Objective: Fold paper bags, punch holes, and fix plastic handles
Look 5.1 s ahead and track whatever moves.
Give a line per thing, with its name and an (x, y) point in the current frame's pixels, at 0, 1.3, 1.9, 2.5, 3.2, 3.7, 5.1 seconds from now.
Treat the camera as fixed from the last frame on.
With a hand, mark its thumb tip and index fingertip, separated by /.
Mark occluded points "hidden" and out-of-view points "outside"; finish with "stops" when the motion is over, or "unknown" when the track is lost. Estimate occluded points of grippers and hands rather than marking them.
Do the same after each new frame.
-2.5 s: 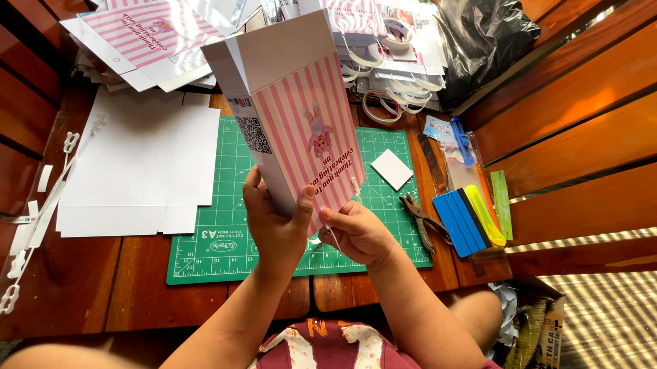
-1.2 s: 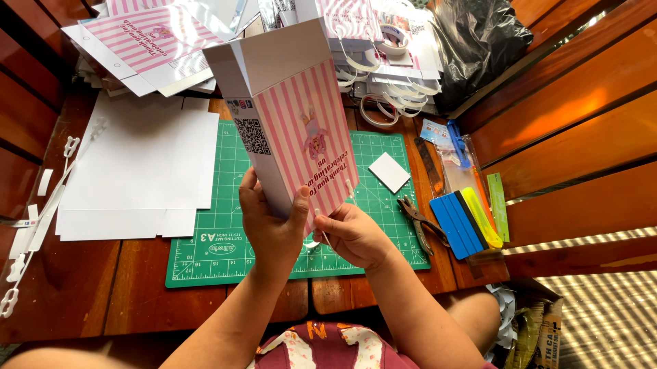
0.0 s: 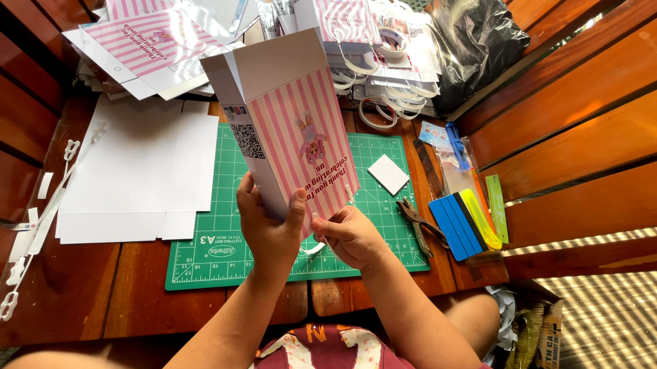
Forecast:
pink striped paper bag with handles: (291, 135) (297, 162) (293, 160) (304, 163) (299, 213) (284, 141) (304, 187)
left hand: (304, 194)/(257, 170) (272, 177)/(273, 182) (279, 188)/(264, 193) (295, 220)/(281, 215) (263, 185)/(259, 184) (254, 191)/(253, 190) (267, 184)/(268, 181)
right hand: (309, 220)/(310, 217) (345, 180)/(334, 173) (344, 204)/(339, 181) (344, 215)/(342, 190) (367, 243)/(354, 219) (306, 231)/(312, 199) (358, 196)/(362, 166)

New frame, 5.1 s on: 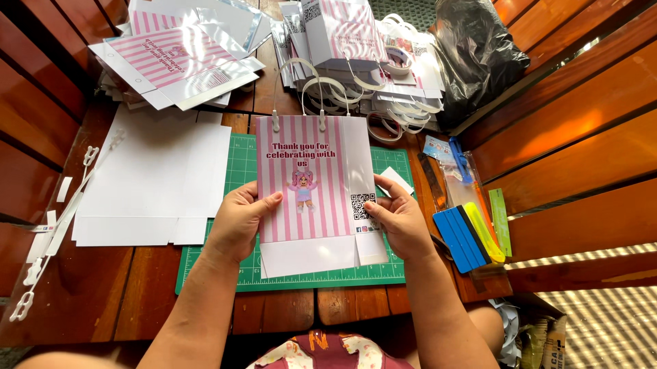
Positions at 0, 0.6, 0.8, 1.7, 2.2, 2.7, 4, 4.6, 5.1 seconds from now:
pink striped paper bag with handles: (316, 195) (313, 173) (314, 171) (322, 168) (342, 174) (344, 196) (318, 183) (355, 72) (346, 34)
left hand: (281, 191)/(281, 188) (285, 183)/(288, 176) (275, 179)/(283, 160) (282, 189)/(269, 152) (287, 206)/(279, 158) (283, 203)/(280, 160) (280, 191)/(288, 182) (270, 187)/(271, 168) (287, 197)/(281, 180)
right hand: (367, 205)/(371, 177) (369, 203)/(372, 171) (369, 198)/(372, 167) (356, 198)/(367, 160) (361, 206)/(368, 172) (369, 205)/(365, 172) (364, 197)/(377, 168) (402, 118)/(403, 98) (378, 48)/(374, 35)

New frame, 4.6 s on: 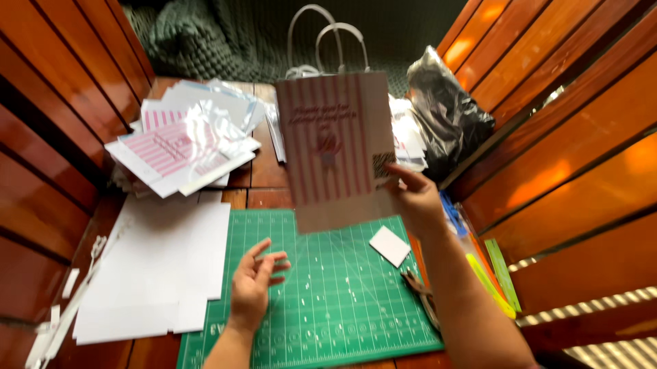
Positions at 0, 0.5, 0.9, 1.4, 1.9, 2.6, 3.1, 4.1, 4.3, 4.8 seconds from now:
pink striped paper bag with handles: (339, 150) (331, 113) (318, 110) (319, 105) (317, 116) (317, 116) (317, 116) (317, 116) hidden hidden
white die-cut paper bag sheet: (156, 266) (156, 266) (156, 266) (156, 266) (156, 266) (162, 261) (148, 264) (310, 275) (311, 276) (308, 271)
left hand: (269, 260)/(269, 240) (287, 266)/(280, 248) (285, 264)/(281, 248) (287, 262)/(283, 248) (285, 265)/(287, 258) (234, 258)/(209, 253) (182, 258)/(186, 257) (310, 326)/(319, 314) (312, 324)/(311, 321) (314, 310)/(306, 303)
right hand: (386, 185)/(384, 167) (360, 121)/(355, 111) (344, 127)/(344, 120) (354, 120)/(349, 113) (351, 218)/(347, 205) (364, 329)/(360, 324) (363, 331)/(359, 327) (363, 317)/(363, 303) (350, 320)/(349, 315) (341, 303)/(344, 294)

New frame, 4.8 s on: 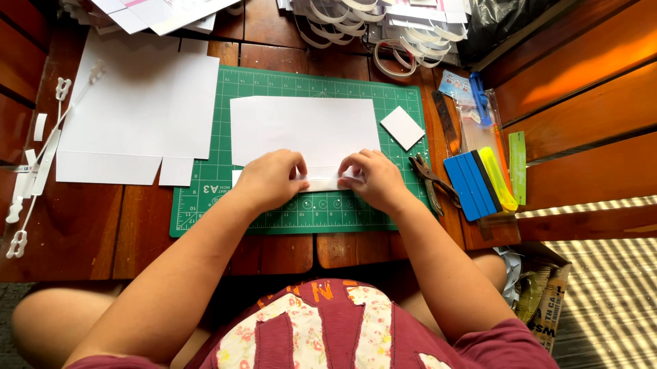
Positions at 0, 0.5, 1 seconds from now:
left hand: (309, 185)/(301, 177) (318, 195)/(296, 174) (279, 202)/(272, 176)
right hand: (339, 180)/(343, 171) (335, 190)/(347, 172) (369, 187)/(378, 166)

